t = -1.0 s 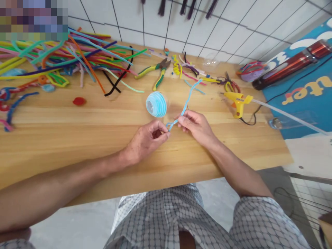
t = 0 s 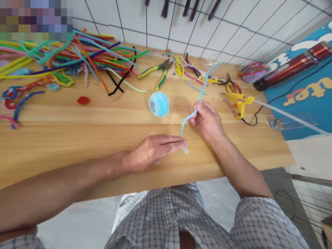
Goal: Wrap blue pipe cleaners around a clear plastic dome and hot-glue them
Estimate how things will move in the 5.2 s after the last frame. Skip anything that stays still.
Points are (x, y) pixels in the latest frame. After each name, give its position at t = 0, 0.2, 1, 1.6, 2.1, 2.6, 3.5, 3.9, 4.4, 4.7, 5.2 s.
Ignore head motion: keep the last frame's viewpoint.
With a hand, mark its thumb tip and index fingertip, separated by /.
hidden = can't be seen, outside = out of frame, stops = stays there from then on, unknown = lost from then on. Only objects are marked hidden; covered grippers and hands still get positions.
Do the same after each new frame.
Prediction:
light blue pipe cleaner: (196, 111) (214, 105) (212, 106) (208, 107) (211, 105) (208, 106) (203, 108) stops
left hand: (171, 147)/(186, 147) (170, 140)/(178, 132) (174, 140)/(172, 126) (179, 142)/(175, 127) (168, 135)/(165, 138) (175, 133)/(175, 122) (166, 133)/(173, 128) (166, 132)/(166, 130) (148, 134)/(150, 135) (157, 133)/(158, 132) (145, 138)/(145, 141)
right hand: (198, 100)/(197, 110) (214, 92)/(211, 106) (212, 97)/(207, 109) (209, 99)/(203, 111) (208, 98)/(205, 109) (207, 99)/(203, 109) (199, 103)/(198, 112) stops

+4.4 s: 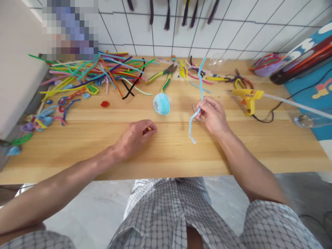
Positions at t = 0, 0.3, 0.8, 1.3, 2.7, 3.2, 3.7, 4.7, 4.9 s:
light blue pipe cleaner: (201, 104) (199, 106) (201, 105) (197, 106) (187, 99) (189, 95) (182, 105) (175, 119) (174, 121)
left hand: (153, 130)/(155, 132) (161, 129)/(163, 129) (151, 134)/(151, 137) (108, 183)/(105, 191) (184, 138)/(176, 143) (184, 143)/(176, 147) (182, 128)/(170, 134) (165, 96)/(162, 113) (162, 94)/(157, 112)
right hand: (196, 100)/(198, 109) (194, 102)/(196, 110) (196, 101)/(198, 110) (192, 101)/(194, 110) (183, 92)/(187, 101) (183, 93)/(186, 103) (177, 100)/(180, 109) (170, 115)/(175, 122) (170, 119)/(177, 126)

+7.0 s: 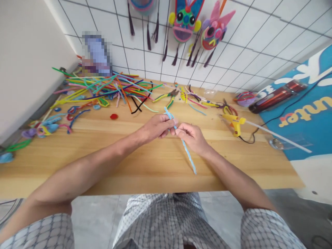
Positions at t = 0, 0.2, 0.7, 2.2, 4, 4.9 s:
light blue pipe cleaner: (182, 140) (186, 138) (185, 128) (194, 127) (204, 116) (203, 116)
left hand: (177, 121)/(174, 130) (180, 123)/(173, 131) (182, 109)/(179, 119) (179, 135)/(175, 138) (84, 203)/(89, 194) (203, 129)/(195, 139)
right hand: (176, 131)/(177, 137) (179, 130)/(184, 136) (182, 119)/(185, 127) (189, 112)/(187, 121) (205, 99)/(199, 106) (205, 94)/(202, 103)

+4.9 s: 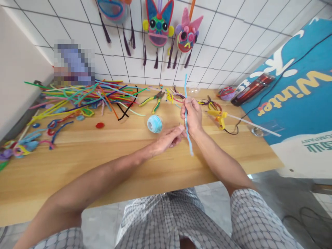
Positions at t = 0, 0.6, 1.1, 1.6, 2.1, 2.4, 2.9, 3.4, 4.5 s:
light blue pipe cleaner: (186, 115) (186, 115) (190, 117) (188, 121) (191, 129) (199, 135) (190, 137) (193, 125) (184, 124)
clear plastic dome wrapped in blue pipe cleaners: (155, 124) (155, 124) (155, 124) (155, 124) (155, 124) (155, 124) (155, 124) (165, 122) (166, 126)
left hand: (187, 128)/(182, 138) (183, 132)/(178, 142) (184, 138)/(177, 143) (182, 139)/(175, 146) (179, 141)/(176, 144) (176, 142)/(174, 146) (159, 138)/(153, 129) (163, 131)/(164, 114) (167, 135)/(170, 118)
right hand: (185, 94)/(184, 103) (186, 98)/(188, 103) (195, 101)/(195, 105) (194, 111)/(198, 106) (177, 134)/(178, 136) (179, 134)/(179, 138) (175, 137)/(176, 138) (178, 124)/(182, 125) (173, 122)/(170, 124)

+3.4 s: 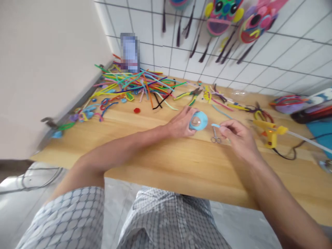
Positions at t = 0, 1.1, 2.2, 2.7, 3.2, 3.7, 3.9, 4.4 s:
light blue pipe cleaner: (236, 132) (224, 129) (220, 130) (220, 130) (221, 128) (217, 128) stops
clear plastic dome wrapped in blue pipe cleaners: (198, 121) (199, 127) (188, 134) stops
left hand: (193, 130)/(199, 113) (197, 135)/(206, 118) (202, 128)/(205, 124) (203, 126)/(202, 124) (203, 127)/(204, 123) (205, 125)/(201, 126) (203, 122)/(200, 124) (205, 122)/(200, 125)
right hand: (216, 126)/(219, 129) (210, 123)/(206, 124) (206, 126)/(207, 127) (207, 126)/(206, 128) (209, 125)/(209, 128) (207, 126)/(206, 126) (208, 124)/(209, 126) (209, 124)/(210, 127)

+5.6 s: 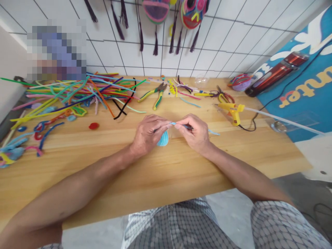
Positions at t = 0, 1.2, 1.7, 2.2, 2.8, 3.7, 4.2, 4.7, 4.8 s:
light blue pipe cleaner: (188, 127) (198, 124) (201, 133) (197, 127) (191, 131) stops
clear plastic dome wrapped in blue pipe cleaners: (162, 137) (162, 136) (167, 128) (169, 133) stops
left hand: (172, 126)/(173, 126) (169, 139)/(170, 125) (175, 138)/(168, 118) (170, 140)/(172, 123) (172, 142)/(172, 123) (166, 130)/(169, 125) (169, 132)/(168, 125) (167, 131)/(167, 125) (166, 129)/(167, 125)
right hand: (176, 124)/(177, 127) (180, 117)/(181, 118) (177, 124)/(176, 125) (179, 124)/(177, 124) (178, 129)/(173, 129) (178, 131)/(172, 132) stops

